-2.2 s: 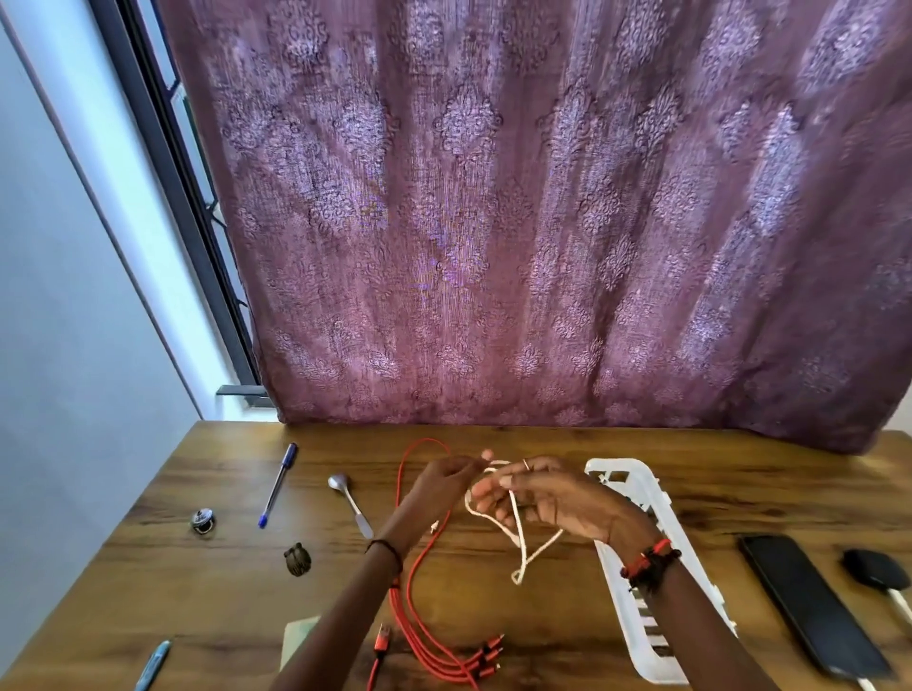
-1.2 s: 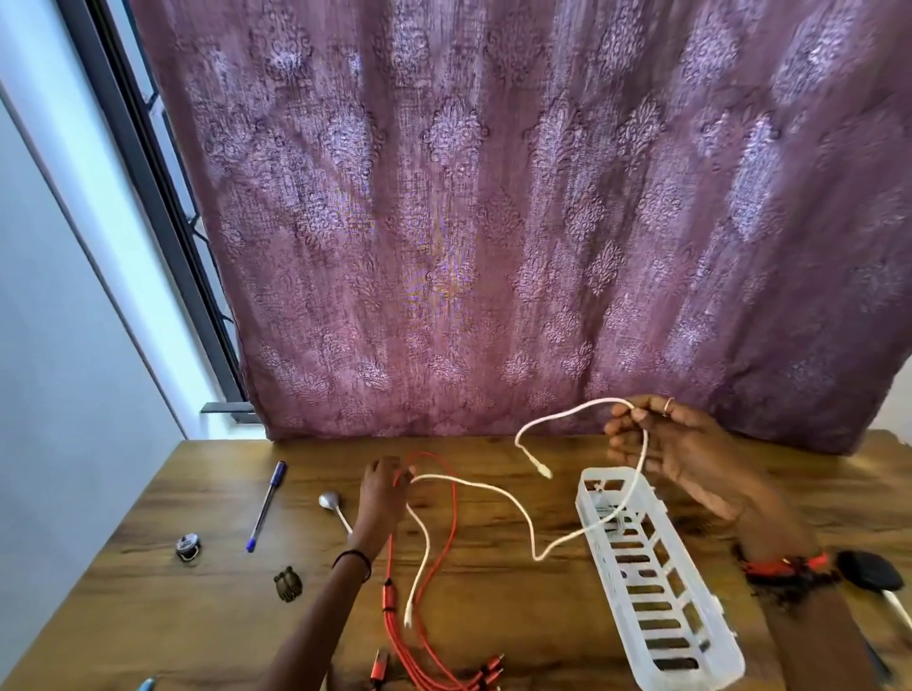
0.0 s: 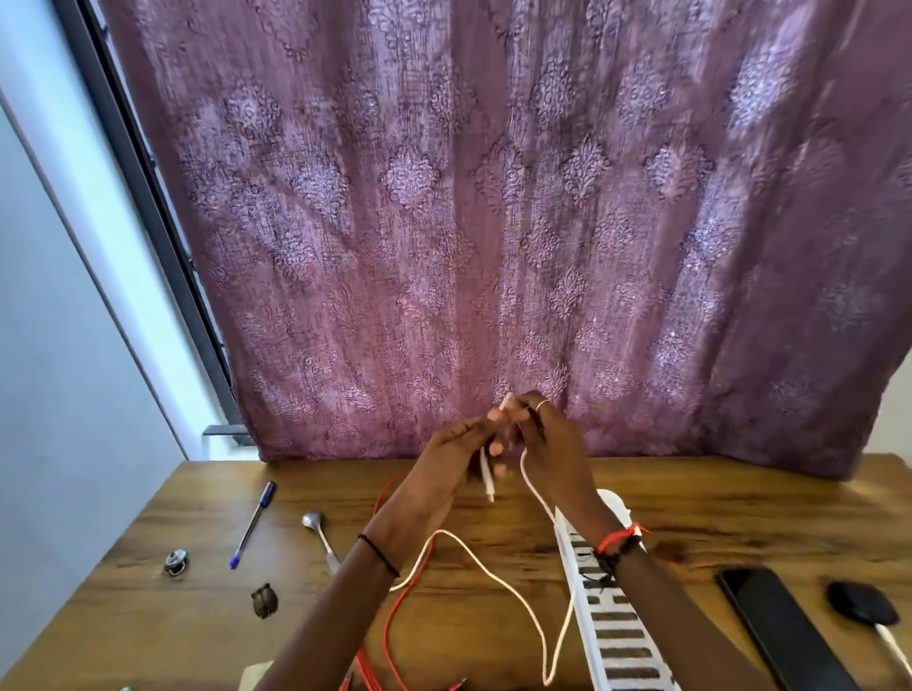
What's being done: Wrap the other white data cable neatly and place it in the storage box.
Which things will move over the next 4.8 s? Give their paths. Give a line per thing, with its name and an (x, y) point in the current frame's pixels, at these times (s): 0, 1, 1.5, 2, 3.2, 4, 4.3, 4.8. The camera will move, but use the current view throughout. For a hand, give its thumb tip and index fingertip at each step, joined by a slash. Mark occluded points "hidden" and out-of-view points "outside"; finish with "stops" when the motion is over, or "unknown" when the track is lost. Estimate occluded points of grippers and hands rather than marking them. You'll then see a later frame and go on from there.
white data cable: (542, 549) (509, 594) (518, 590) (555, 598) (484, 431) (477, 393) (470, 375) (433, 352)
left hand: (501, 414)/(525, 417) (444, 365)/(456, 339) (475, 413)/(493, 428) (478, 399)/(497, 421) (470, 390)/(477, 390) (452, 361)/(490, 353) (445, 345)/(481, 335) (432, 311)/(448, 300)
right hand: (520, 412)/(507, 414) (494, 478)/(479, 465) (507, 437)/(495, 419) (495, 402)/(491, 389) (489, 435)/(488, 419) (499, 369)/(486, 343) (494, 390)/(479, 352) (452, 412)/(442, 391)

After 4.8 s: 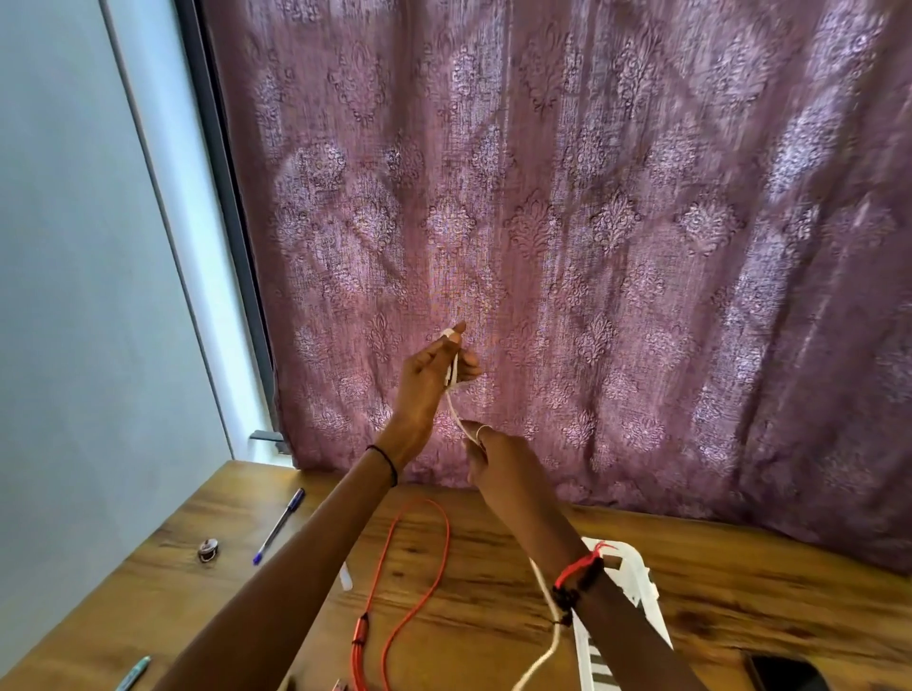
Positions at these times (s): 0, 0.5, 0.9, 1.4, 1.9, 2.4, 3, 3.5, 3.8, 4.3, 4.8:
white data cable: (453, 378) (456, 364) (476, 384) (468, 375) (479, 380) (476, 391) (515, 418) (505, 435) (501, 451) (497, 456) (509, 452)
left hand: (455, 340)/(471, 332) (462, 370)/(471, 393) (468, 365)/(504, 375) (447, 358)/(483, 343) (483, 380)/(499, 378) (492, 407)/(489, 423) (507, 420)/(531, 430) (502, 418)/(523, 426) (497, 425)/(524, 432) (488, 431)/(511, 440) (499, 429)/(513, 428)
right hand: (465, 436)/(458, 415) (500, 399)/(495, 398) (516, 356)/(507, 341) (490, 400)/(479, 393) (466, 441)/(470, 438) (528, 422)/(512, 417) (531, 420)/(521, 401) (509, 440)/(511, 401) (510, 435)/(499, 417) (510, 445)/(499, 430) (512, 443)/(511, 433)

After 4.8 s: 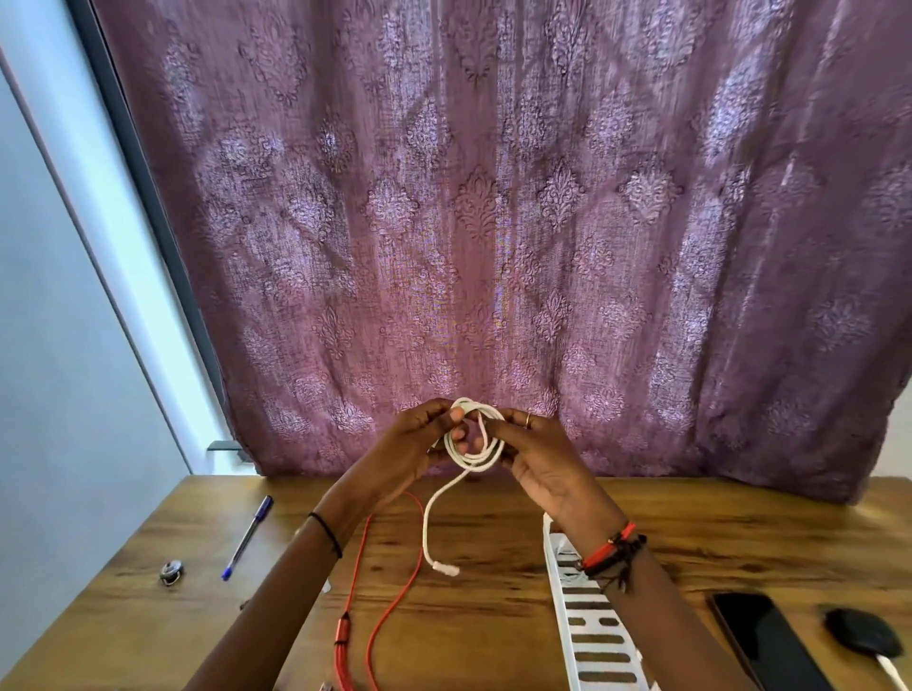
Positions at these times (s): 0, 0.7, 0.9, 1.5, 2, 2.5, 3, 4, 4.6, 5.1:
white data cable: (473, 436) (466, 446) (468, 450) (459, 451) (449, 445) (459, 443) (475, 482) stops
left hand: (461, 414)/(475, 412) (450, 418)/(472, 403) (450, 424)/(471, 408) (437, 429)/(465, 414) (424, 423)/(446, 413) (436, 425)/(453, 412) (458, 467)/(477, 461) (457, 474)/(470, 463) (452, 469)/(468, 450) (458, 468)/(465, 459)
right hand: (476, 427)/(474, 416) (478, 419)/(470, 411) (480, 415)/(476, 421) (475, 426)/(475, 430) (487, 423)/(474, 422) (497, 430)/(504, 428) (481, 463)/(495, 454) (484, 480)/(491, 449) (486, 480)/(504, 468) (498, 486)/(496, 461)

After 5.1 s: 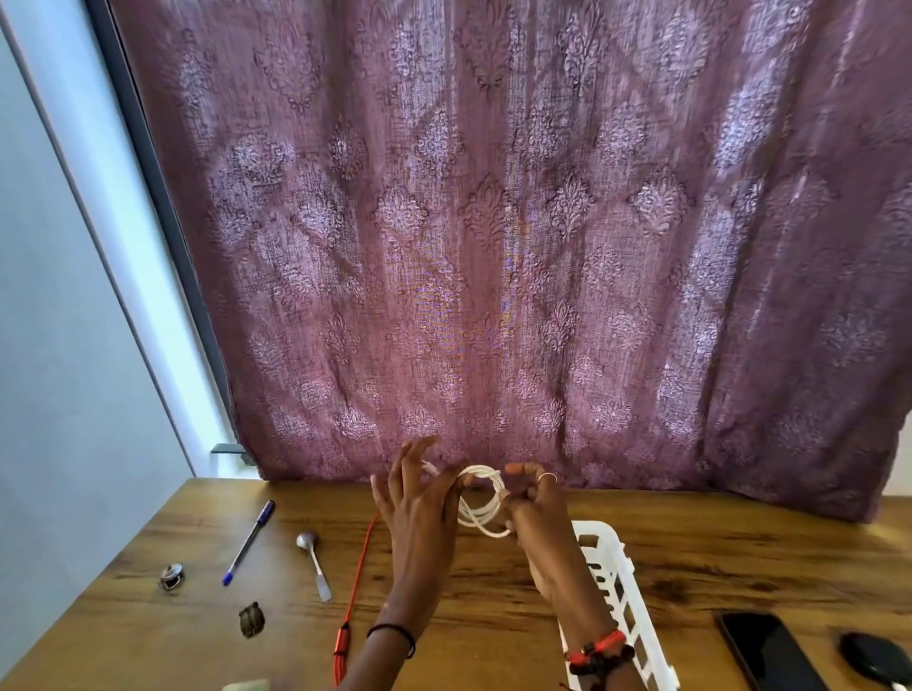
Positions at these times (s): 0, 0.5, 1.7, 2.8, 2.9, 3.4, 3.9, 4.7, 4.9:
white data cable: (483, 499) (471, 496) (479, 509) (472, 493) (470, 497) (483, 508) (485, 523) (484, 510) (484, 518)
left hand: (463, 478)/(470, 469) (456, 483)/(466, 477) (462, 502)/(473, 507) (454, 492)/(465, 480) (453, 495)/(461, 479) (468, 520)/(478, 511) (470, 515)/(476, 508) (470, 519)/(486, 516) (472, 524)/(486, 523)
right hand: (503, 497)/(501, 471) (505, 493)/(501, 491) (501, 495)/(519, 468) (476, 509)/(483, 505) (481, 510)/(480, 499) (505, 507)/(494, 476) (516, 510)/(499, 503) (490, 501)/(506, 480) (486, 520)/(503, 497)

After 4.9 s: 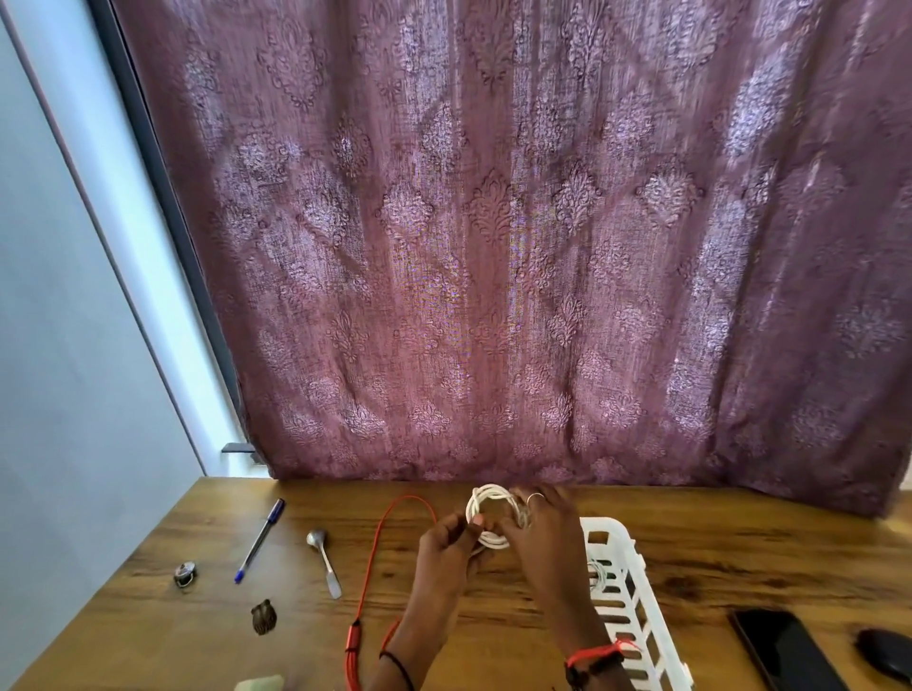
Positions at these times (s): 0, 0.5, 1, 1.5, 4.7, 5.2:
white data cable: (493, 516) (476, 516) (488, 512) (481, 510) (493, 529) (487, 537)
left hand: (481, 521)/(496, 520) (459, 539)/(472, 526) (473, 512)/(484, 503) (469, 501)/(473, 483) (481, 521)/(488, 512) (485, 554)/(486, 517)
right hand: (495, 517)/(512, 495) (488, 498)/(486, 470) (498, 501)/(514, 472) (498, 504)/(503, 502) (502, 516)/(524, 537) (507, 527)/(507, 521)

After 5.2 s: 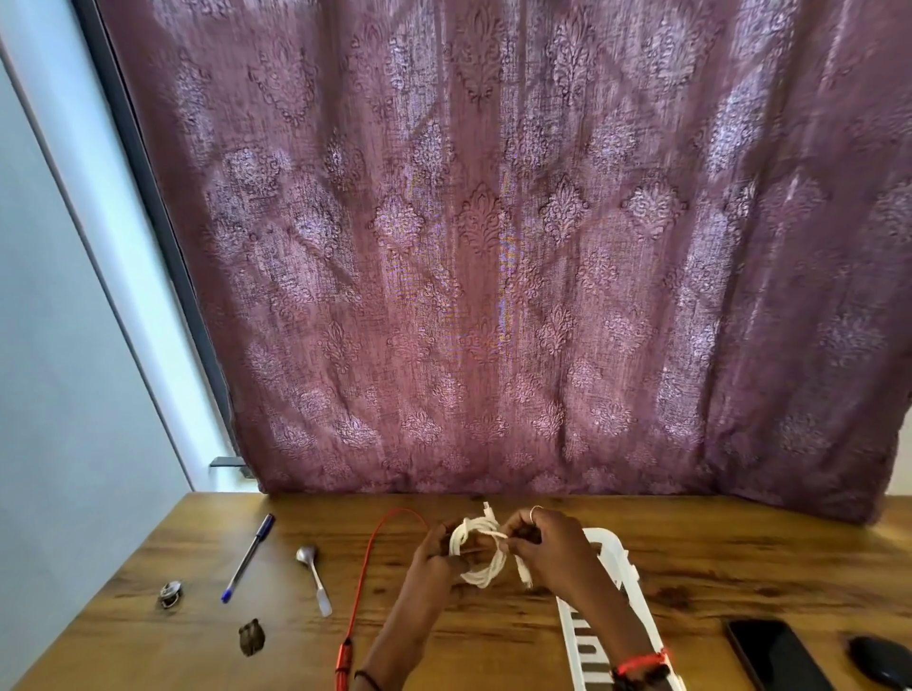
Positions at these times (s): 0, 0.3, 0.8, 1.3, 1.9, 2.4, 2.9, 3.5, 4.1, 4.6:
white data cable: (479, 550) (487, 558) (494, 545) (469, 540) (480, 543) (515, 529) (504, 517) (563, 553) (604, 608) (595, 615)
left hand: (477, 568)/(478, 529) (495, 559)/(495, 528) (496, 537)/(500, 543) (462, 530)/(477, 540) (462, 522)/(483, 522) (493, 509)/(507, 515) (493, 509)/(500, 491) (546, 561)/(554, 553) (580, 620)/(571, 599) (579, 625)/(579, 599)
right hand: (500, 540)/(499, 533) (499, 528)/(491, 520) (493, 514)/(484, 498) (479, 523)/(471, 485) (480, 542)/(486, 508) (511, 531)/(505, 493) (512, 546)/(517, 497) (572, 550)/(575, 539) (612, 585)/(606, 576) (605, 581)/(597, 582)

